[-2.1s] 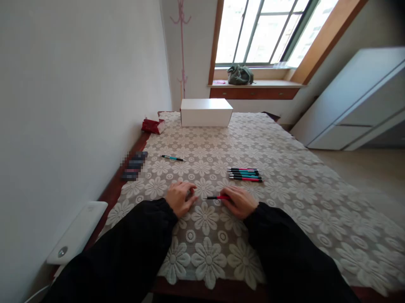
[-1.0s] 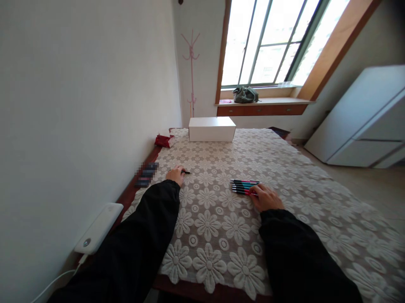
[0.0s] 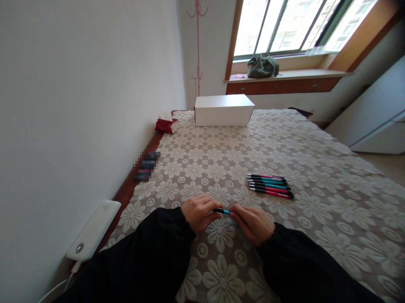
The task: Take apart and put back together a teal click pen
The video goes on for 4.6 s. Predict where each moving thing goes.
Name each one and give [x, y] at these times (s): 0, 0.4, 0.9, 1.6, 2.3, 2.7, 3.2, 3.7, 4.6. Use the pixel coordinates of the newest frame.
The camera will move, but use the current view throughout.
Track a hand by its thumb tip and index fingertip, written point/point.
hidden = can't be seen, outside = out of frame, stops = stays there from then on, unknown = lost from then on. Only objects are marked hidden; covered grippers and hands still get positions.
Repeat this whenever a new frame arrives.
teal click pen barrel: [228, 213] [228, 216] [225, 220] [229, 217] [228, 216] [226, 217] [228, 216] [226, 210] [248, 203]
black pen grip with silver tip: [218, 210] [219, 214] [218, 213] [217, 211] [217, 212] [216, 213] [217, 214] [217, 207] [212, 201]
left hand: [223, 217]/[221, 212] [221, 217]/[219, 216] [219, 216]/[211, 223] [224, 216]/[222, 211] [225, 218]/[222, 213] [225, 219]/[222, 212] [226, 221]/[222, 213] [220, 212]/[223, 209] [211, 204]/[217, 205]
right hand: [231, 214]/[231, 219] [229, 216]/[233, 222] [226, 221]/[231, 225] [227, 216]/[225, 215] [227, 217]/[225, 212] [227, 215]/[224, 213] [229, 216]/[223, 213] [230, 213]/[224, 212] [244, 202]/[240, 201]

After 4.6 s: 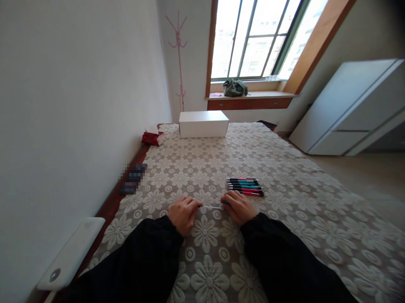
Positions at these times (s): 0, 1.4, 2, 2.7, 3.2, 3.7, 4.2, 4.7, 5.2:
black pen grip with silver tip: [197, 206] [198, 218] [198, 214] [197, 215] [197, 216] [196, 214] [196, 215] [199, 217] [197, 210]
thin white pen refill: [212, 207] [208, 217] [209, 213] [210, 215] [210, 215] [210, 213] [209, 213] [208, 216] [213, 212]
left hand: [196, 209]/[202, 209] [207, 221]/[205, 218] [201, 218]/[201, 217] [202, 217]/[202, 217] [203, 218]/[203, 217] [202, 214]/[203, 215] [204, 215]/[204, 216] [207, 218]/[207, 218] [199, 214]/[201, 210]
right hand: [224, 204]/[221, 204] [212, 217]/[209, 220] [217, 212]/[215, 214] [215, 212]/[215, 216] [216, 213]/[217, 217] [218, 212]/[217, 216] [216, 214]/[215, 216] [211, 219]/[207, 217] [214, 213]/[213, 216]

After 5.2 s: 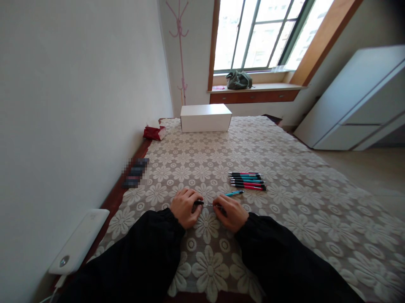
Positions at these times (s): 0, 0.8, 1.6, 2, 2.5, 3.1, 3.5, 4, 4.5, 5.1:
right hand: [216, 206]/[214, 209] [215, 207]/[213, 209] [214, 208]/[211, 207] [214, 209]/[212, 210] [216, 210]/[211, 206] [215, 206]/[214, 208] [216, 207]/[216, 205] [213, 210]/[213, 214] [213, 208]/[214, 208] [231, 200]/[228, 200]

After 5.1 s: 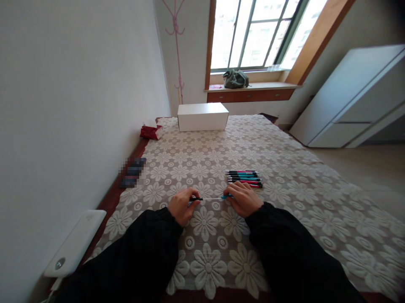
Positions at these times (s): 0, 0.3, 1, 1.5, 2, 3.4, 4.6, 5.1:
teal click pen barrel: [228, 196] [225, 198] [211, 207] [212, 208] [211, 208] [210, 204] [216, 199] [216, 201]
black pen grip with silver tip: [196, 199] [197, 200] [200, 204] [202, 206] [203, 206] [200, 202] [206, 199] [206, 199]
left hand: [197, 201]/[198, 199] [198, 203]/[199, 200] [205, 208]/[206, 204] [208, 210]/[208, 207] [207, 210]/[209, 208] [205, 206]/[206, 202] [201, 199]/[199, 207] [201, 200]/[200, 206]
right hand: [229, 198]/[225, 198] [224, 200]/[221, 200] [212, 210]/[208, 206] [211, 210]/[209, 205] [211, 208]/[211, 209] [213, 205]/[212, 204] [220, 200]/[217, 198] [219, 200]/[217, 199]

